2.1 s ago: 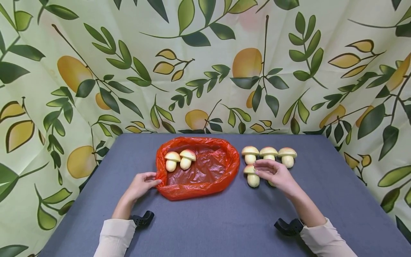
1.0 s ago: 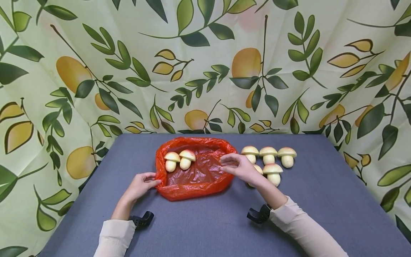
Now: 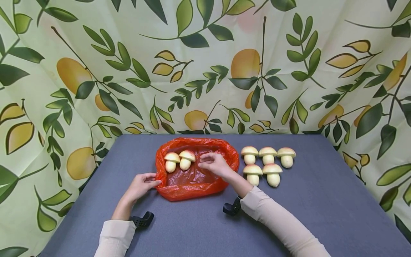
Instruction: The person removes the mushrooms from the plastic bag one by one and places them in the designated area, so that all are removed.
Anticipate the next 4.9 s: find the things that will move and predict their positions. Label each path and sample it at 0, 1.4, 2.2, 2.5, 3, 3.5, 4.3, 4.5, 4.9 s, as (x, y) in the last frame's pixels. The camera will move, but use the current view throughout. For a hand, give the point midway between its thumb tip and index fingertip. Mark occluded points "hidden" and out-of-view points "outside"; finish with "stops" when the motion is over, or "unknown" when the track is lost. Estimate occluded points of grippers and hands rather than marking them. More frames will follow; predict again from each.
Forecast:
cream mushroom with reddish cap: (186, 159) (186, 159) (187, 159) (186, 160) (187, 162) (190, 166) (196, 170) (199, 170) (203, 168)
right hand: (201, 163) (191, 155) (190, 157) (190, 157) (192, 159) (193, 162) (199, 166) (202, 166) (208, 164)

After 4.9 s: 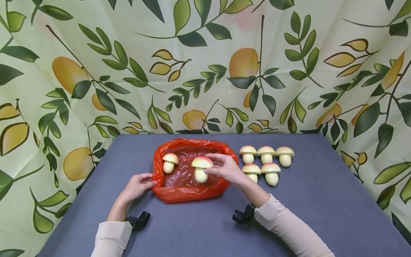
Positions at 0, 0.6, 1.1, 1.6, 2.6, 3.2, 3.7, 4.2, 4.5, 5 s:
cream mushroom with reddish cap: (202, 168) (215, 166) (229, 162) (240, 161) (260, 161) (272, 163) (279, 163) (286, 163) (289, 164) (291, 167)
right hand: (206, 164) (221, 163) (235, 158) (246, 157) (264, 157) (278, 159) (286, 159) (293, 160) (296, 161) (298, 164)

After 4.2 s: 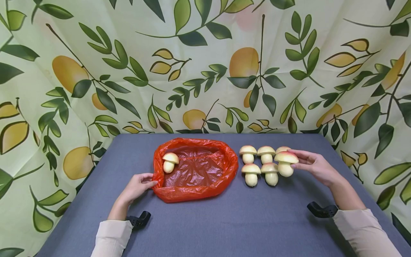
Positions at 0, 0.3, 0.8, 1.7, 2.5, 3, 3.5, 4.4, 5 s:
cream mushroom with reddish cap: (286, 163) (289, 164) (291, 167) (292, 173) stops
right hand: (293, 160) (296, 161) (298, 164) (298, 170) (297, 171) (297, 170) (300, 169) (301, 163) (286, 162)

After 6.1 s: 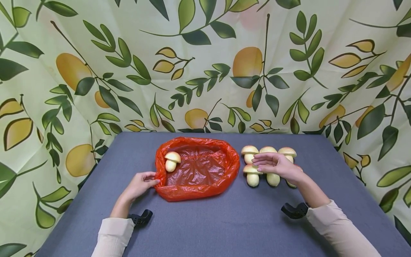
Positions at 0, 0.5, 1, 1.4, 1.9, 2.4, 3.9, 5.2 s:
right hand: (259, 164) (247, 166) (233, 171) (221, 174) (207, 172) (193, 173) (177, 157) (176, 159)

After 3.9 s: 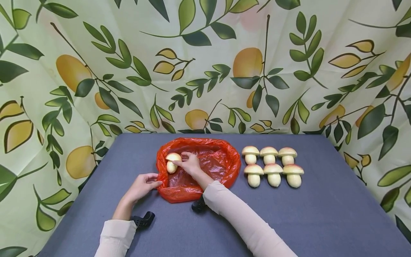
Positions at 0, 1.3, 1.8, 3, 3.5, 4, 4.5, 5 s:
cream mushroom with reddish cap: (173, 162) (174, 163) (176, 166) (186, 171) (190, 173) (196, 174) (205, 175) (213, 179)
right hand: (178, 158) (177, 160) (180, 163) (190, 167) (194, 169) (201, 170) (209, 171) (217, 175)

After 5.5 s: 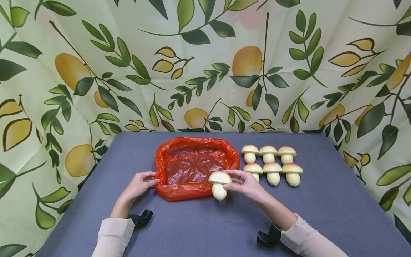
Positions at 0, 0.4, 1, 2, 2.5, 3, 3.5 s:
cream mushroom with reddish cap: (220, 184) (225, 190) (238, 192) (251, 197) (257, 199) (259, 196) (258, 195)
right hand: (225, 181) (230, 186) (242, 188) (256, 193) (261, 195) (263, 191) (263, 192)

